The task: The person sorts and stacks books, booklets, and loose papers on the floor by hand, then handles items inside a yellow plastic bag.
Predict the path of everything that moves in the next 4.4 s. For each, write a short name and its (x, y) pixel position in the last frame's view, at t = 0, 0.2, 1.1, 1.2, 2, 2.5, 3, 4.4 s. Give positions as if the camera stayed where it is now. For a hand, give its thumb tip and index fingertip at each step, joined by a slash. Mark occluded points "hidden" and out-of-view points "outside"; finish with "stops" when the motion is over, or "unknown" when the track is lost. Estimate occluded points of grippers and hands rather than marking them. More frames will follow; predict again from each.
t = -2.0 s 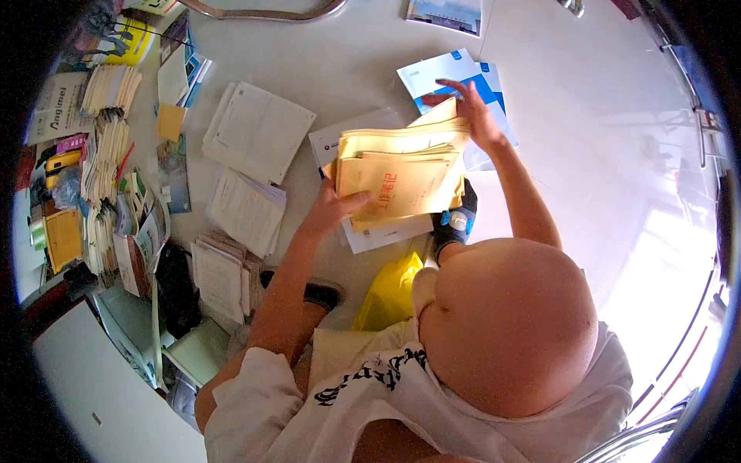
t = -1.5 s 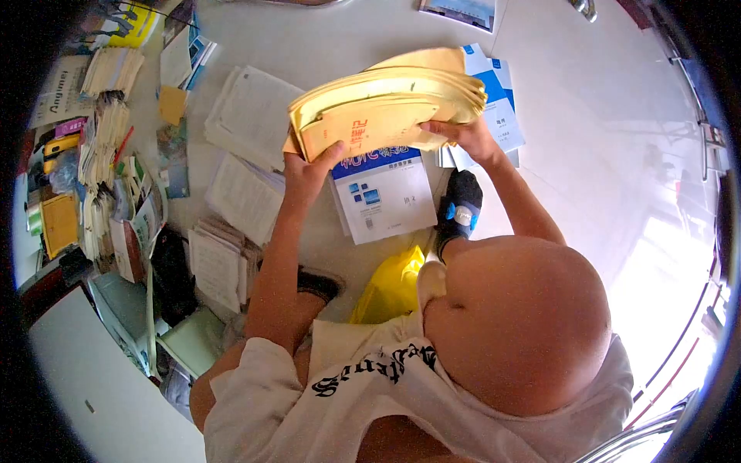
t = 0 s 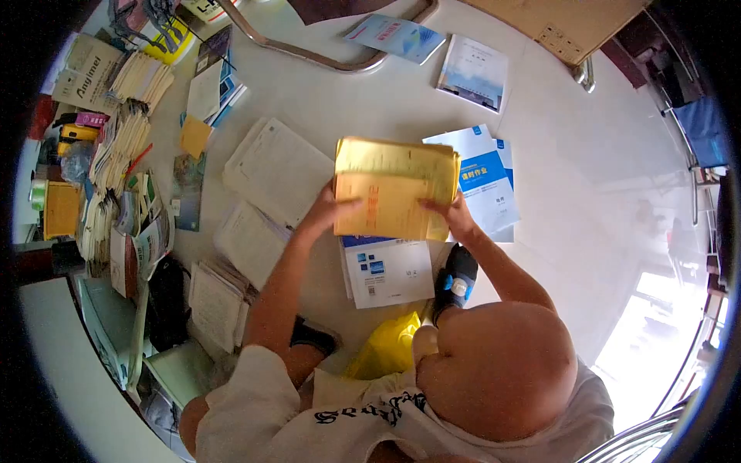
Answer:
stack of yellow-brown notebooks: (394, 191) (389, 149) (354, 124) (349, 117) (353, 120) (363, 137) (363, 129) (357, 131)
single brown notebook with red title: (195, 137) (195, 137) (195, 137) (195, 137) (190, 143) (333, 108) (344, 122) (344, 127)
left hand: (363, 203)/(361, 185) (343, 150)/(346, 144) (334, 116)/(329, 116) (331, 119)/(327, 121) (327, 121)/(315, 125) (340, 123)/(329, 129) (335, 121)/(326, 129) (372, 298)/(341, 287)
right hand: (423, 205)/(422, 192) (414, 170)/(412, 162) (366, 156)/(375, 160) (320, 135)/(328, 136) (210, 136)/(205, 137) (309, 89)/(310, 91) (392, 107)/(386, 88) (438, 170)/(430, 150)

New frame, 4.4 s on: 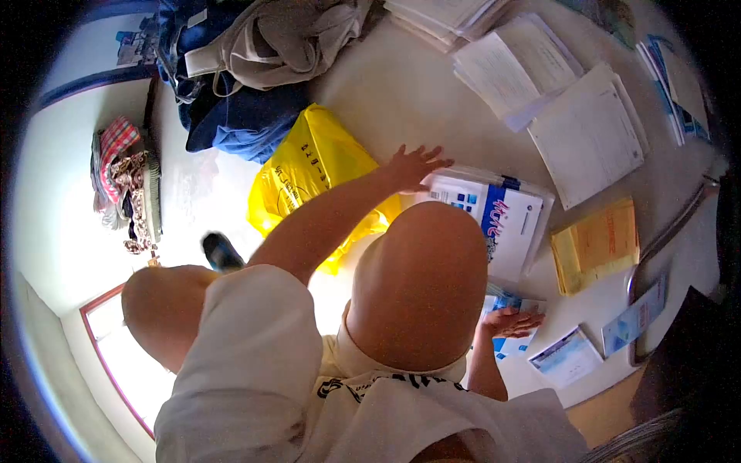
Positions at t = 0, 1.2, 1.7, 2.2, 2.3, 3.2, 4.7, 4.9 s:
yellow plastic bag: (313, 179) (360, 180) (356, 179) (332, 189) (334, 189) (373, 166) (352, 183) (349, 182)
bunch of colorful booklets: hidden (230, 237) (230, 237) (242, 227) (238, 228) (286, 207) (289, 204) (292, 201)
left hand: (428, 194)/(450, 162) (269, 247)/(272, 227) (288, 224)/(291, 214) (283, 211)/(292, 208) (286, 217)/(292, 208) (299, 202)/(298, 195) (296, 239)/(286, 204) (293, 238)/(282, 211)
right hand: (519, 306)/(539, 305) (269, 213)/(272, 212) (262, 170)/(262, 170) (223, 199)/(222, 203) (223, 196)/(222, 199) (232, 169)/(230, 170) (228, 173)/(228, 172) (226, 175)/(226, 173)

